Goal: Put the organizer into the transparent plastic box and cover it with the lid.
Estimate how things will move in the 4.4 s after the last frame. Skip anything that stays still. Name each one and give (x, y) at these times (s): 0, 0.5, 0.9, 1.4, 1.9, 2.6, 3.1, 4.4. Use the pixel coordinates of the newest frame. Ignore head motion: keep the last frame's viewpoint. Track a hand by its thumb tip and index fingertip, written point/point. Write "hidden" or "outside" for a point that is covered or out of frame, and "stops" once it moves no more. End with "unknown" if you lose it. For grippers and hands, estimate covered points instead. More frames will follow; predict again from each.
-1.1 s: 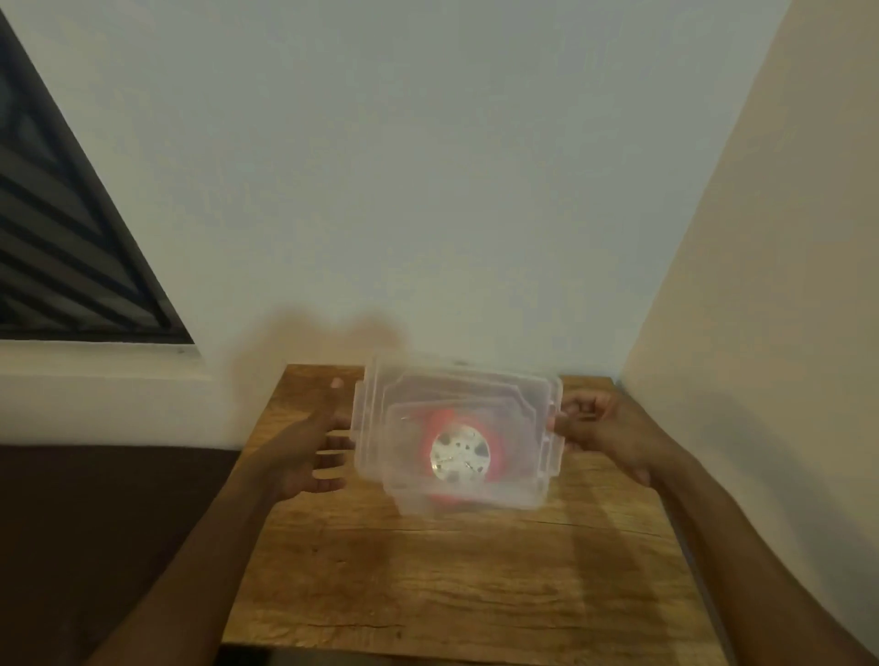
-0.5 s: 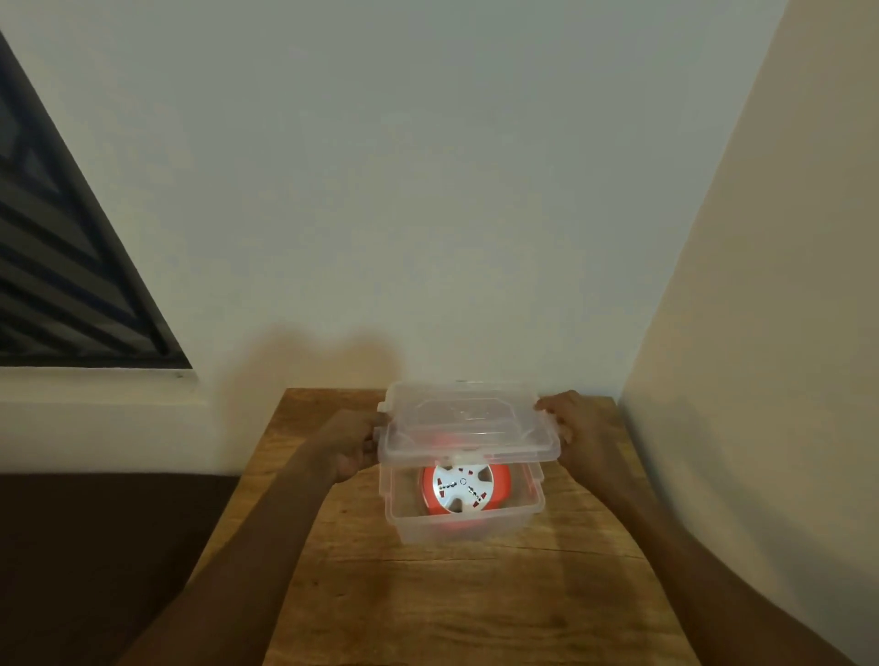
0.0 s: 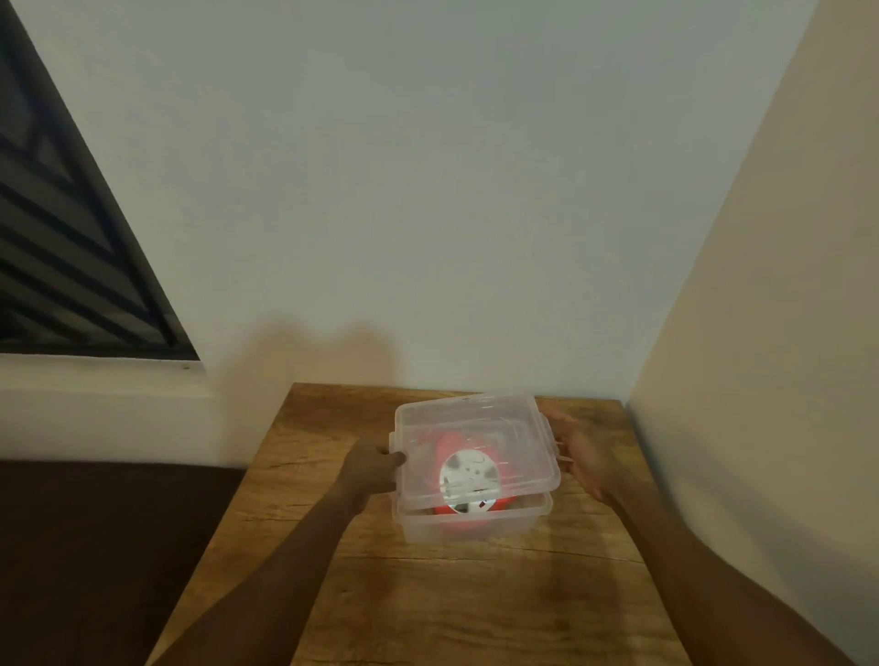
transparent plastic lid: (475, 448) (466, 462) (464, 468) (466, 469) (466, 465) (466, 467) (464, 467) (522, 434)
transparent plastic box with red latches: (471, 494) (471, 494) (471, 494) (467, 483) (465, 481) (464, 480) (462, 481) (521, 446)
left hand: (411, 457)/(412, 451) (400, 466)/(393, 465) (397, 474)/(394, 472) (410, 449)/(393, 458) (409, 444)/(421, 452) (414, 457)/(400, 441) (401, 462)/(398, 436) (491, 459)/(496, 433)
right hand: (543, 421)/(526, 408) (525, 460)/(534, 437) (522, 463)/(535, 442) (518, 451)/(528, 446) (525, 447)/(503, 457) (521, 466)/(532, 449) (528, 469)/(544, 444) (557, 438)/(563, 424)

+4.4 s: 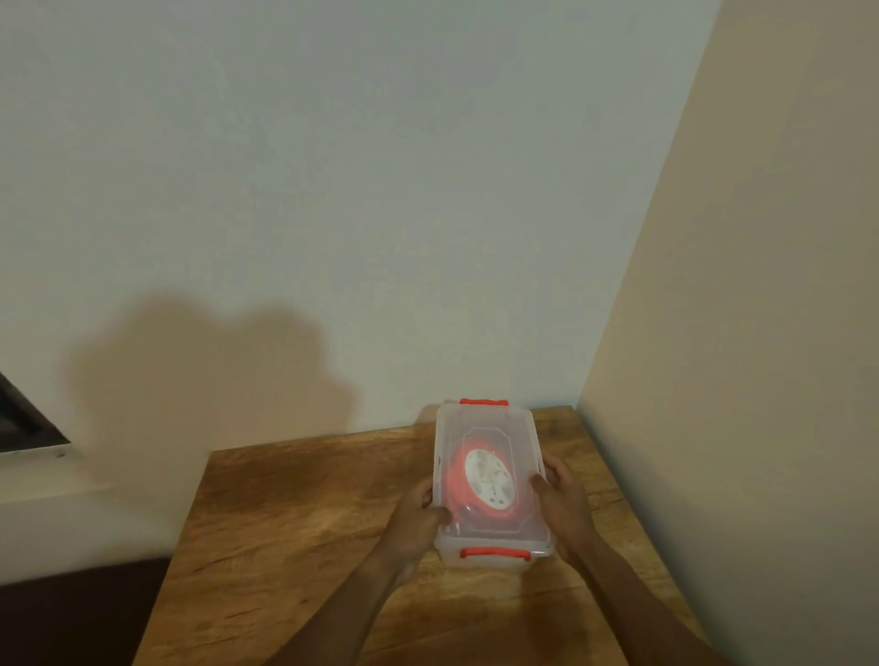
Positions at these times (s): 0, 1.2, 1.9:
transparent plastic lid: (490, 475) (492, 440) (497, 439)
transparent plastic box with red latches: (492, 490) (494, 454) (499, 457)
left hand: (461, 512)/(462, 480) (481, 472)/(473, 449) (452, 484)/(436, 461)
right hand: (527, 472)/(529, 454) (526, 427)/(525, 422) (523, 450)/(526, 442)

